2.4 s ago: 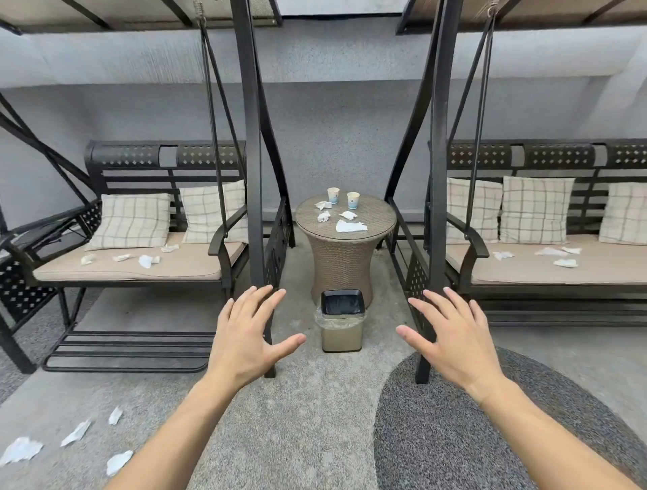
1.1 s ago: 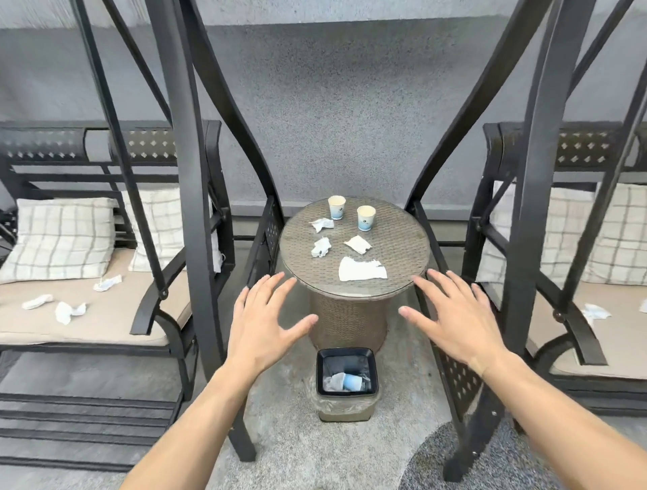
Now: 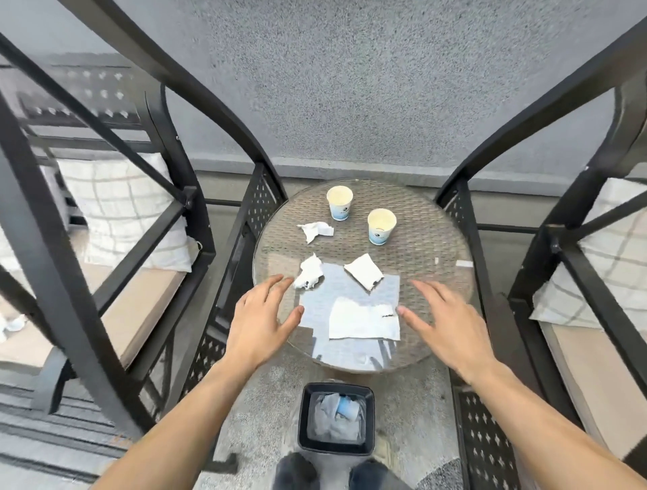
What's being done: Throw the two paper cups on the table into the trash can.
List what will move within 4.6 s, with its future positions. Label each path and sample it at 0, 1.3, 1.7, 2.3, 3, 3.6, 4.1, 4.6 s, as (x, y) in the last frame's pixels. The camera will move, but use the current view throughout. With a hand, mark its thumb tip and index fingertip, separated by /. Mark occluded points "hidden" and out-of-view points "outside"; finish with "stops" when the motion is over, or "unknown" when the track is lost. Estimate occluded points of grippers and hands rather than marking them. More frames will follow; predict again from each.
white and blue paper cup: (340, 202) (342, 201) (338, 202) (325, 245) (316, 391) (324, 415) (332, 420) (331, 419)
white and blue paper cup: (381, 225) (381, 223) (381, 219) (378, 256) (372, 402) (347, 420) stops
left hand: (299, 305)/(289, 278) (352, 207)/(334, 186) (346, 210)/(330, 186) (332, 265)/(318, 225) (332, 413)/(312, 366) (327, 431)/(320, 399) (324, 424)/(326, 403) (325, 432)/(321, 402)
right hand: (400, 305)/(412, 279) (370, 229)/(391, 206) (370, 226)/(390, 203) (362, 272)/(393, 238) (358, 423)/(380, 376) (344, 437)/(351, 401) (345, 435)/(349, 406) (340, 432)/(351, 404)

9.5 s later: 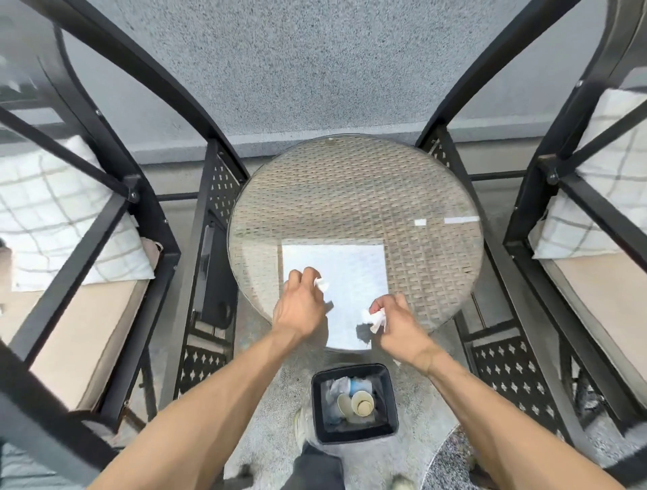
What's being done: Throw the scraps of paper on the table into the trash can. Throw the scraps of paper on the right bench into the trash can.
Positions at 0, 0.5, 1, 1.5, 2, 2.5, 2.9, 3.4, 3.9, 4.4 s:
twisted white paper scrap: (321, 285) (349, 389) (336, 403) (343, 410) (340, 411) (340, 411) (340, 411) (340, 411) (340, 411) hidden
large torn white paper: (375, 319) (395, 394) (377, 406) (368, 414) (375, 414) (375, 414) (375, 414) (375, 414) (375, 414) hidden
left hand: (322, 296)/(319, 280) (341, 389)/(350, 384) (333, 410)/(332, 394) (344, 421)/(335, 398) (338, 424)/(328, 396) (343, 429)/(321, 375) outside/(292, 377) outside/(300, 386) outside unknown
right hand: (383, 338)/(371, 320) (405, 400)/(395, 384) (381, 405)/(378, 395) (380, 413)/(378, 406) (382, 420)/(386, 406) (402, 417)/(410, 374) (455, 489)/(477, 370) outside/(589, 394) outside unknown

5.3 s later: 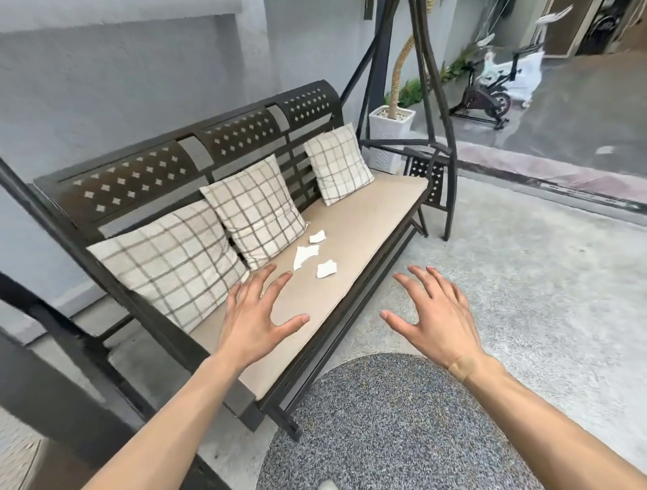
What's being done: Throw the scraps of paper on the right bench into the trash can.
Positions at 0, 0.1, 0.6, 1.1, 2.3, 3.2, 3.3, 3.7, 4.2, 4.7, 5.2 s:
crumpled white paper scrap: (268, 304) (268, 304) (268, 304) (268, 304) (268, 304) (287, 267) (293, 261) (306, 263) hidden hidden hidden
squarish white paper scrap: (327, 269) (327, 269) (327, 269) (327, 269) (327, 269) (323, 245) (322, 240) (323, 241) (322, 241) (299, 206) (274, 164)
triangular torn white paper: (305, 256) (305, 256) (305, 256) (305, 256) (305, 256) (305, 256) (305, 256) (310, 251) (303, 257) (281, 224) (247, 182)
left hand: (305, 315)/(290, 274) (304, 296)/(288, 259) (311, 230)/(294, 207) (312, 204)/(288, 191) (278, 295)/(260, 285) (283, 272)/(287, 270) (291, 264)/(293, 262) (305, 263)/(309, 259) (304, 259)/(306, 254) (280, 222)/(279, 218) (248, 181)/(244, 173)
right hand: (384, 310)/(397, 272) (378, 290)/(389, 257) (367, 222)/(373, 200) (356, 186)/(353, 170) (324, 267)/(308, 260) (321, 244)/(320, 246) (319, 238)/(319, 239) (319, 240)/(318, 241) (320, 238)/(314, 238) (297, 203)/(294, 202) (276, 161)/(270, 159)

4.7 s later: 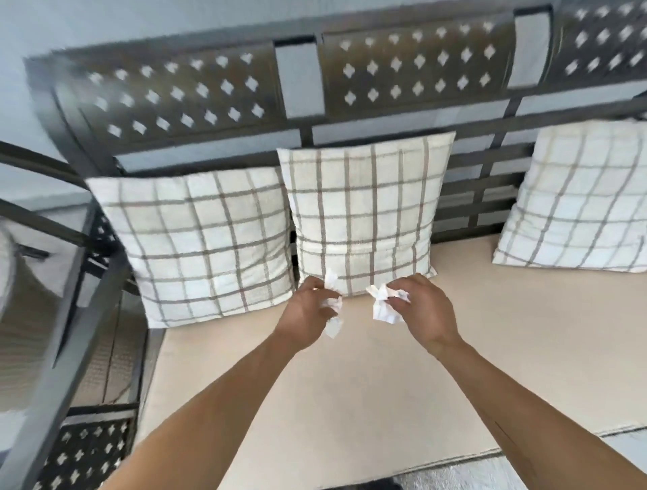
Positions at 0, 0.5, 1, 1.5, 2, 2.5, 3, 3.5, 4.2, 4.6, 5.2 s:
squarish white paper scrap: (385, 306) (317, 257) (273, 251) outside hidden hidden hidden hidden outside outside outside
triangular torn white paper: (333, 307) (222, 262) (147, 261) outside hidden hidden hidden hidden outside outside outside
left hand: (325, 310)/(334, 296) (204, 277)/(201, 254) (122, 275)/(102, 259) outside unknown
right hand: (387, 295)/(385, 287) (331, 248)/(322, 229) (294, 235)/(282, 211) (209, 467)/(173, 436) unknown

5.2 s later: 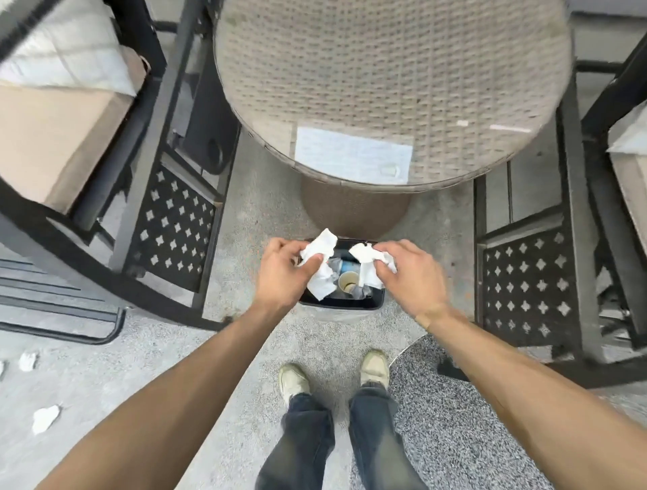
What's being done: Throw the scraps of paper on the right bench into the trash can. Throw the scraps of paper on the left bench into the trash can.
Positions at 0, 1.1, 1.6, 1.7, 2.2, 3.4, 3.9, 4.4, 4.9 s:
squarish white paper scrap: (371, 265) (352, 286) (352, 286) (352, 286) (352, 286) hidden hidden hidden hidden
triangular torn white paper: (319, 263) (323, 280) (323, 280) (323, 280) (323, 280) hidden hidden hidden hidden
left hand: (322, 256)/(315, 251) (312, 261)/(307, 252) (179, 204)/(164, 103) (21, 196)/outside unknown
right hand: (375, 260)/(372, 248) (357, 264)/(359, 243) (289, 192)/(310, 98) (209, 154)/outside unknown

